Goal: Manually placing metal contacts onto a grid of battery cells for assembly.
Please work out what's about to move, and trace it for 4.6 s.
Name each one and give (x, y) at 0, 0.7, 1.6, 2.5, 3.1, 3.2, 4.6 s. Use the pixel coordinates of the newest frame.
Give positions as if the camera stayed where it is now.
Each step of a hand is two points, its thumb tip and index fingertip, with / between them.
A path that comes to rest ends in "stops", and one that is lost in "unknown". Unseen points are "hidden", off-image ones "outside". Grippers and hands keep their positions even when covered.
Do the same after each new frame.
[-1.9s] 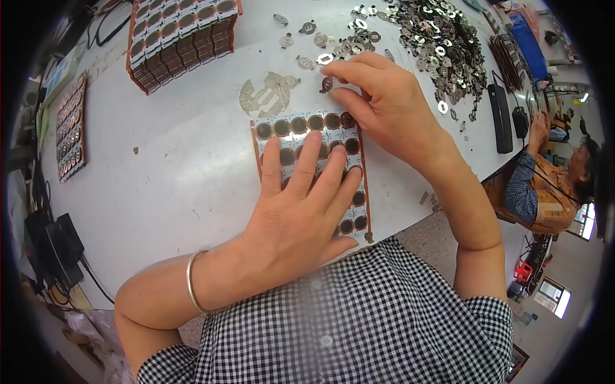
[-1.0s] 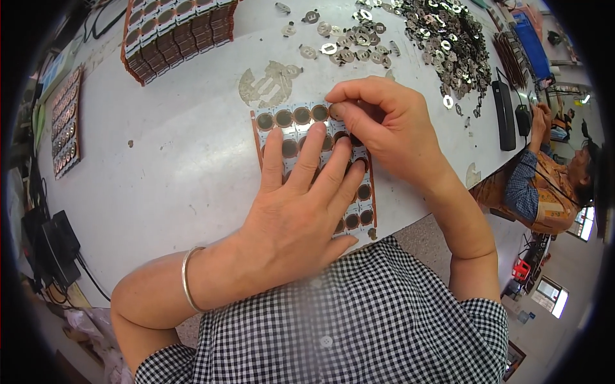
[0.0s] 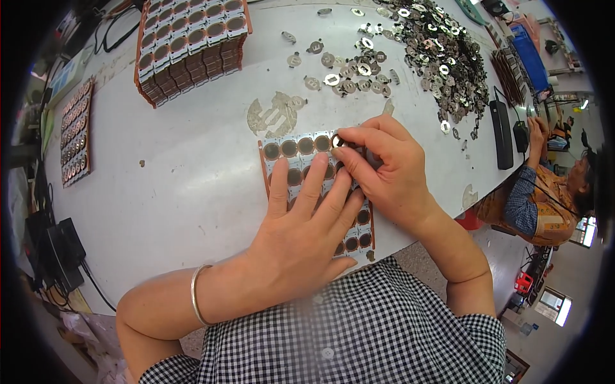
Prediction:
round metal contact: hidden (386, 90) (392, 119) (387, 127) (324, 141) stops
right hand: (342, 151)/(342, 133) (389, 98)/(387, 78) (390, 123)/(380, 101) (388, 125)/(387, 118) (329, 134)/(331, 129) (328, 136)/(331, 131) (321, 86)/(312, 73)

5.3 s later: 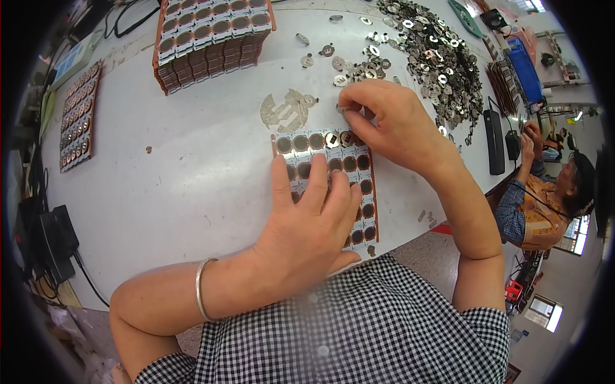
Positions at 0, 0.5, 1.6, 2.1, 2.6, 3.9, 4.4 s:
round metal contact: (342, 108) (341, 106) (321, 141) stops
round metal contact: (308, 101) (308, 101) (308, 101) (308, 101) (301, 97) (309, 141) (309, 139)
right hand: (352, 109)/(345, 98) (344, 111)/(341, 102) (331, 147)/(327, 130) (327, 149)/(324, 130) (313, 100)/(300, 89) (315, 140)/(315, 137) (314, 148)/(313, 129)

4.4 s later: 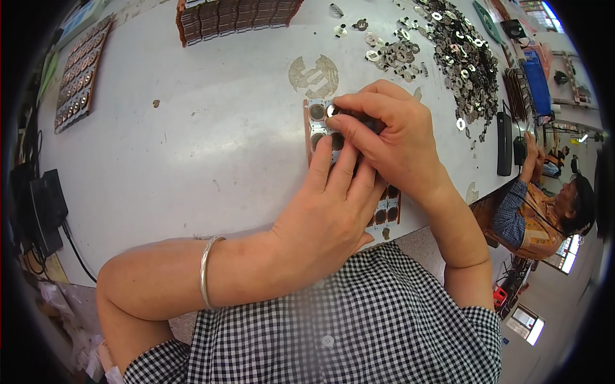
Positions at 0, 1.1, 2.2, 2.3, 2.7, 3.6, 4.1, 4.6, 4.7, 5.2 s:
round metal contact: (340, 31) (340, 29) (331, 108) (319, 111) (319, 112) (316, 104) (316, 100) (324, 108) (326, 109) (319, 111)
right hand: (339, 119)/(340, 100) (340, 33)/(338, 22) (338, 101)/(323, 97) (327, 104)/(313, 98) (326, 99)/(304, 86) (328, 114)/(327, 96) (338, 96)/(335, 78) (327, 101)/(328, 93) (330, 102)/(331, 97) (324, 105)/(328, 99)

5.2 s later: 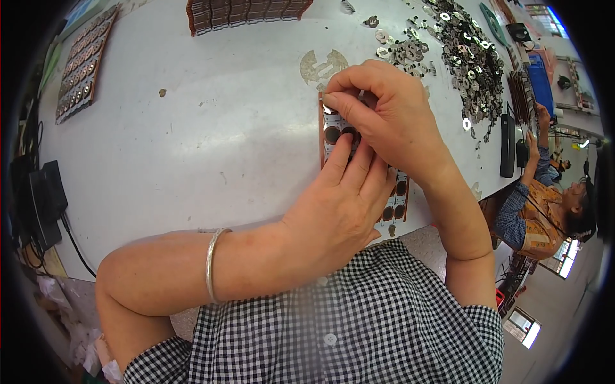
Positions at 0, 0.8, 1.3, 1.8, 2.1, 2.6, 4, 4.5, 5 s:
round metal contact: hidden hidden (384, 52) (399, 38) (433, 93) (417, 120) (399, 129) stops
round metal contact: hidden hidden hidden hidden hidden hidden hidden (407, 75) (418, 106)
left hand: (370, 232)/(385, 171) (363, 233)/(380, 176) (358, 226)/(375, 168) (357, 228)/(376, 170) stops
right hand: (332, 99)/(337, 94) (332, 111)/(337, 99) (375, 57)/(373, 44) (395, 46)/(388, 32) (421, 100)/(409, 76) (407, 124)/(402, 107) (390, 142)/(394, 123) (411, 83)/(414, 74) (421, 98)/(414, 93)

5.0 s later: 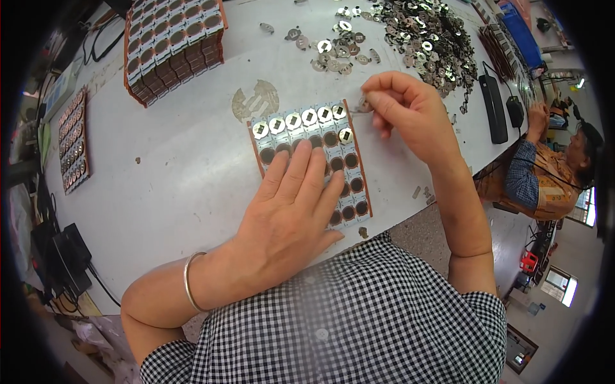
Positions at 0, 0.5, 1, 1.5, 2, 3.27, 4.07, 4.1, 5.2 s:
round metal contact: (366, 102) (330, 137) (327, 138) (329, 138) (335, 138) stops
round metal contact: hidden hidden hidden hidden hidden (386, 77) (380, 75) (380, 75) (321, 141)
right hand: (369, 92)/(362, 89) (336, 136)/(332, 125) (336, 136)/(334, 124) (336, 146)/(335, 127) (387, 58)/(383, 42) (395, 87)/(387, 72) (383, 79)/(382, 68) (383, 79)/(382, 69) (330, 136)/(326, 126)

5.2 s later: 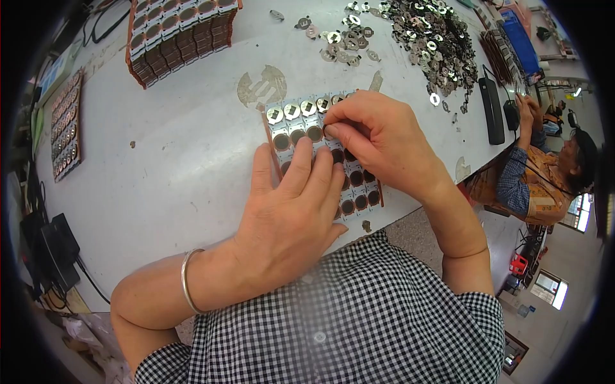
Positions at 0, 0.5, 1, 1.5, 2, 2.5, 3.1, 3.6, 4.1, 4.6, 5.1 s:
round metal contact: (373, 56) (373, 56) (375, 56) (387, 60) (369, 88) (346, 124) (319, 131) (318, 131) (320, 130) stops
round metal contact: hidden hidden hidden hidden hidden hidden hidden hidden hidden (355, 60) (387, 69)
left hand: (332, 230)/(335, 170) (333, 231)/(334, 170) (330, 232)/(331, 172) (329, 232)/(331, 172) (331, 231)/(333, 173) (330, 231)/(334, 175) (325, 229)/(330, 181) stops
right hand: (336, 127)/(332, 117) (334, 141)/(333, 120) (381, 64)/(378, 50) (393, 58)/(390, 50) (371, 87)/(363, 66) (351, 120)/(344, 102) (328, 128)/(325, 122) (323, 131)/(320, 122) (325, 139)/(326, 119) (357, 70)/(358, 54) (392, 61)/(384, 55)

